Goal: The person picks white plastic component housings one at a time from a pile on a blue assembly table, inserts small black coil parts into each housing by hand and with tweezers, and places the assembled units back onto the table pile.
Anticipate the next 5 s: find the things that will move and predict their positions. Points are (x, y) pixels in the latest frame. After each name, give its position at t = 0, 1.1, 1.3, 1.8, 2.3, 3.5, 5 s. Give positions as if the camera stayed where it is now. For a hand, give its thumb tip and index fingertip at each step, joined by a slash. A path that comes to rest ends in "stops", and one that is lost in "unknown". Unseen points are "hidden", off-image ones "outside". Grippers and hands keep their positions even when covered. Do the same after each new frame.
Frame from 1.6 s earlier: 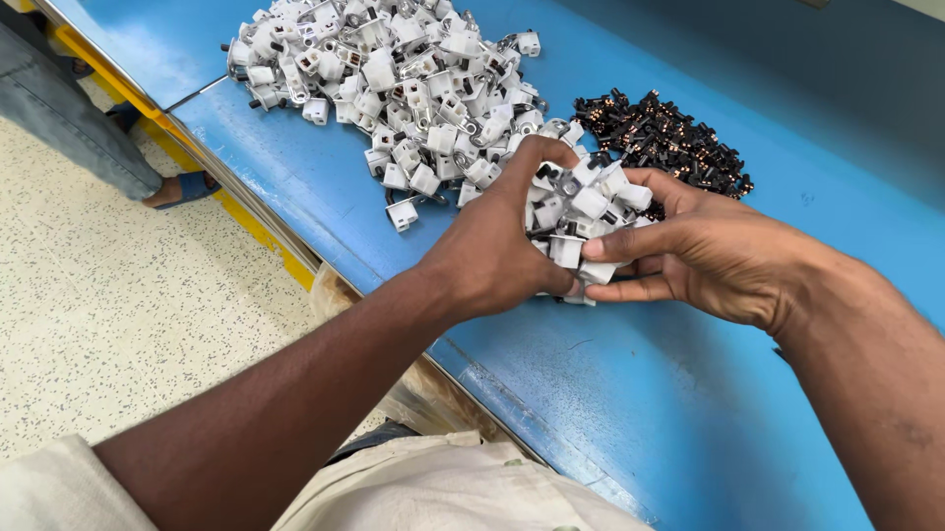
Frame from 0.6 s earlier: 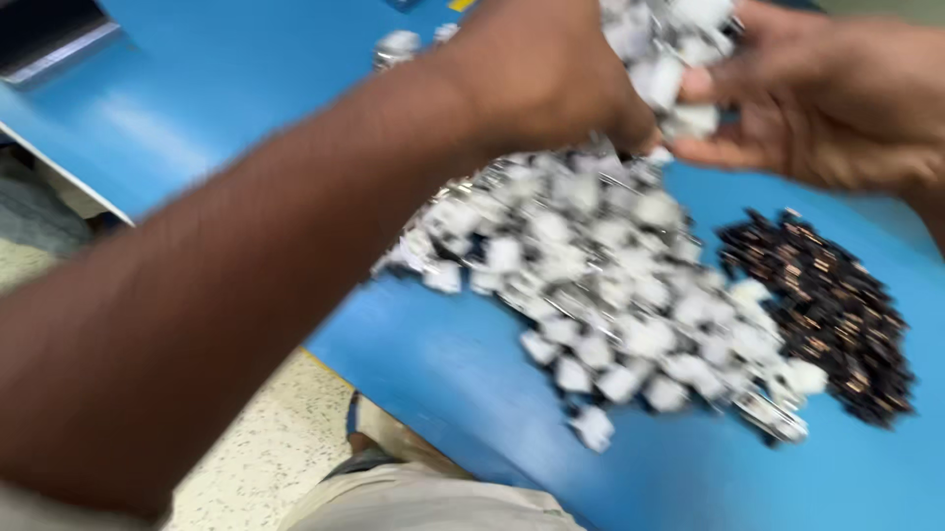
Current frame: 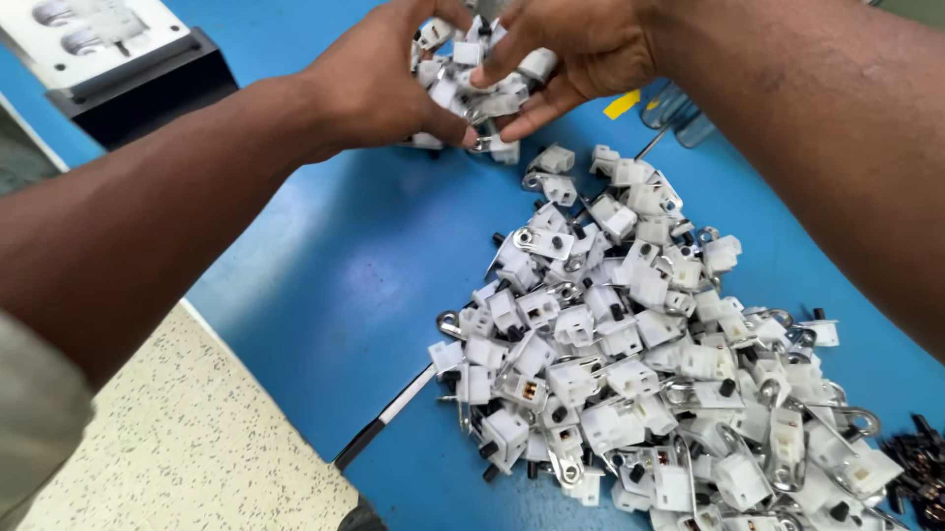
first handful of white plastic housings: (472, 81) (420, 136) stops
second handful of white plastic housings: hidden outside outside outside outside outside (514, 81)
left hand: (464, 142)/(455, 32) outside outside outside/(697, 510) outside/(689, 513) outside/(778, 497) (500, 18)/(489, 47)
right hand: (482, 80)/(474, 62) outside outside outside/(856, 466) outside/(827, 449) outside/(845, 446) (595, 8)/(577, 7)

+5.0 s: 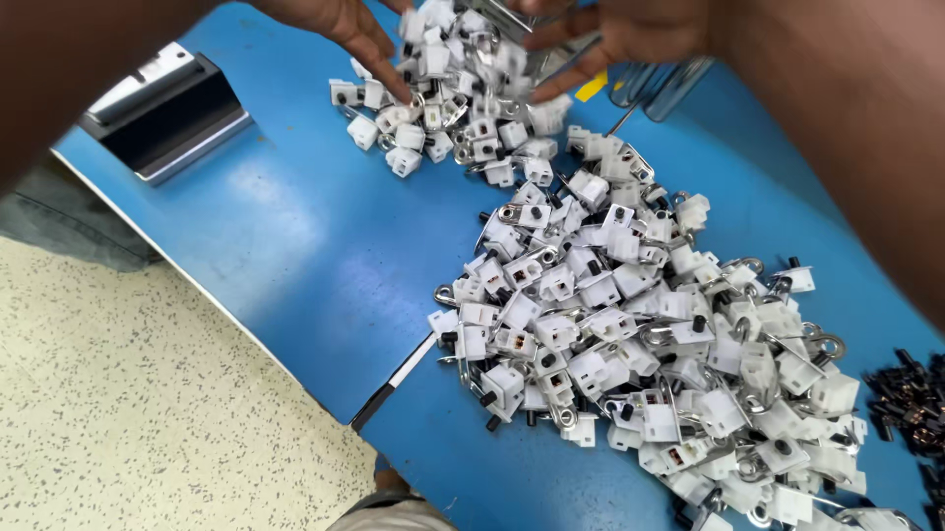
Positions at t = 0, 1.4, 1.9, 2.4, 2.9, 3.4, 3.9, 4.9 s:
left hand: (451, 10)/(449, 39) outside outside/(797, 486) outside/(851, 496) outside outside outside/(840, 516) outside
right hand: outside outside/(870, 465) outside/(858, 490) outside/(887, 513) outside/(886, 511) outside/(879, 520) outside/(872, 527) outside/(906, 259)

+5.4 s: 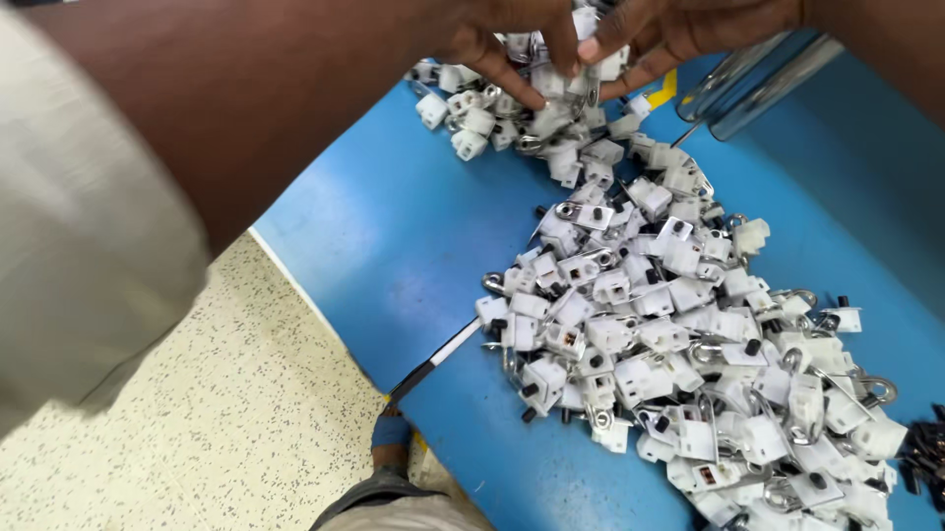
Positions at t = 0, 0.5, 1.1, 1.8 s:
third handful of white plastic housings: (576, 66) (579, 134) stops
left hand: (597, 81)/(592, 50) (591, 118)/(556, 49) (616, 394)/(509, 248) (635, 332)/(563, 239)
right hand: (602, 54)/(568, 2) (925, 213)/(912, 166) (857, 439)/(884, 414) (826, 391)/(831, 365)

